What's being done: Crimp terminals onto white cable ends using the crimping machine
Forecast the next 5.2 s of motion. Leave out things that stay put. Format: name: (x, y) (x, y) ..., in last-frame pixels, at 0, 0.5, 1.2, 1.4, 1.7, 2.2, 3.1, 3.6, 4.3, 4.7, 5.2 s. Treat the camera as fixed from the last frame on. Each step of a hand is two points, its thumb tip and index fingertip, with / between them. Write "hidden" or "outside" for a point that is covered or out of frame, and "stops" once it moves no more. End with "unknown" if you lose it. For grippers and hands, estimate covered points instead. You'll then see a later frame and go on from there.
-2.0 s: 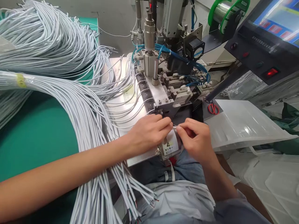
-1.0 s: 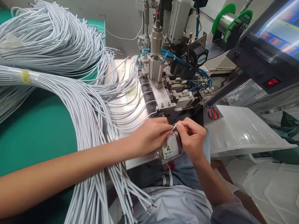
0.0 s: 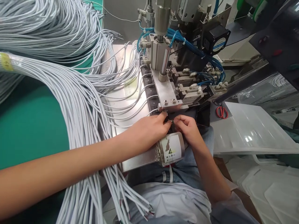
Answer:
white cable: hidden hidden hidden hidden hidden hidden (179, 135) (180, 127) (179, 127) (175, 125) (176, 122)
left hand: (159, 129)/(166, 126) (160, 130)/(166, 127) (151, 131)/(149, 135) stops
right hand: (173, 120)/(175, 126) (174, 118)/(174, 120) (175, 118)/(177, 125) (181, 118)/(173, 119) (181, 123)/(171, 125) (124, 172)/(117, 159) (181, 137)/(186, 131) (181, 130)/(176, 131) (179, 128)/(175, 131) (180, 127)/(175, 132) (180, 122)/(178, 129)

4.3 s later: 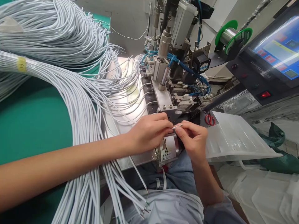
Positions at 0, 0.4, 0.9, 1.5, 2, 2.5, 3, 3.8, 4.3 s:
white cable: (175, 127) (172, 125) (172, 124) (168, 125) (165, 125) (157, 116) hidden hidden hidden
white cable: hidden hidden hidden hidden hidden hidden (172, 139) (176, 129) (175, 129)
left hand: (170, 128)/(171, 132) (167, 127)/(166, 131) (167, 128)/(167, 133) (159, 128)/(163, 130) (154, 130)/(156, 131) (146, 122)/(147, 126) (179, 143)/(176, 136) (170, 130)/(174, 134) (170, 131)/(172, 135)
right hand: (175, 127)/(172, 131) (175, 127)/(172, 132) (176, 124)/(173, 130) (170, 123)/(172, 129) (169, 121)/(171, 128) (173, 152)/(171, 153) (171, 152)/(174, 149) (179, 128)/(177, 129) (178, 127)/(173, 129)

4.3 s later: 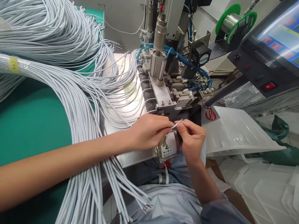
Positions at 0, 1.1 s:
white cable: (175, 126) (168, 121)
left hand: (170, 128)/(172, 131) (155, 128)/(161, 125)
right hand: (177, 123)/(173, 126) (170, 120)/(171, 125)

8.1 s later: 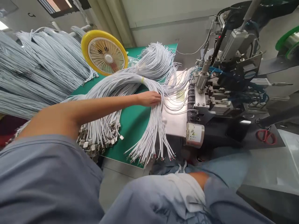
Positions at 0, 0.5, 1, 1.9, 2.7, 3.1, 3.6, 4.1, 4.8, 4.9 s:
white cable: hidden hidden (172, 138) hidden (205, 114) (204, 116) (202, 117) (199, 118) stops
left hand: (159, 104)/(160, 105) (157, 117)/(158, 119) (165, 137)/(161, 140) (219, 141)/(221, 137) (202, 114)/(204, 117) (203, 115)/(202, 120) (199, 116)/(201, 121) (192, 118)/(192, 121) (191, 120)/(196, 121) (191, 119)/(195, 121)

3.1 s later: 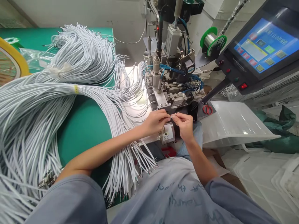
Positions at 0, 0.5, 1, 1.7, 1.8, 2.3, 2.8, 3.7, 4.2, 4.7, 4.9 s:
white cable: (171, 116) (169, 117) (167, 116) (167, 117) (167, 116) (165, 117) (164, 116) hidden hidden hidden hidden
left hand: (170, 117)/(171, 120) (167, 118)/(170, 120) (161, 119)/(161, 121) (160, 120)/(165, 119) (160, 120)/(164, 119) (156, 120)/(157, 123) (154, 119)/(156, 122) (171, 121)/(171, 122) (169, 117)/(171, 118) (167, 116)/(168, 119) (168, 117)/(168, 121)
right hand: (172, 116)/(169, 117) (171, 115)/(171, 121) (170, 115)/(168, 117) (168, 116)/(168, 118) (168, 115)/(168, 117) (167, 114)/(170, 118) (168, 117)/(163, 117) (171, 124)/(172, 122) (171, 117)/(172, 115) (172, 116)/(170, 118) (170, 116)/(169, 118)

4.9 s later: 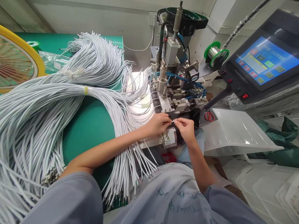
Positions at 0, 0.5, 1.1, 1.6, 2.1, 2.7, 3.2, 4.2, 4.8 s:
white cable: (173, 121) (172, 120) (173, 121) (170, 121) (170, 121) (169, 121) (167, 121) hidden hidden
left hand: (172, 122)/(171, 125) (172, 121)/(169, 125) (171, 122)/(170, 124) (163, 123)/(165, 125) (163, 123)/(166, 125) (163, 124)/(165, 125) (157, 123)/(158, 127) (175, 125)/(177, 127) (173, 126)/(177, 127)
right hand: (174, 121)/(172, 123) (173, 121)/(171, 122) (175, 119)/(173, 124) (173, 121)/(171, 122) (172, 122)/(172, 123) (171, 120)/(171, 122) (177, 122)/(176, 126) (179, 123)/(177, 124) (177, 124)/(177, 129)

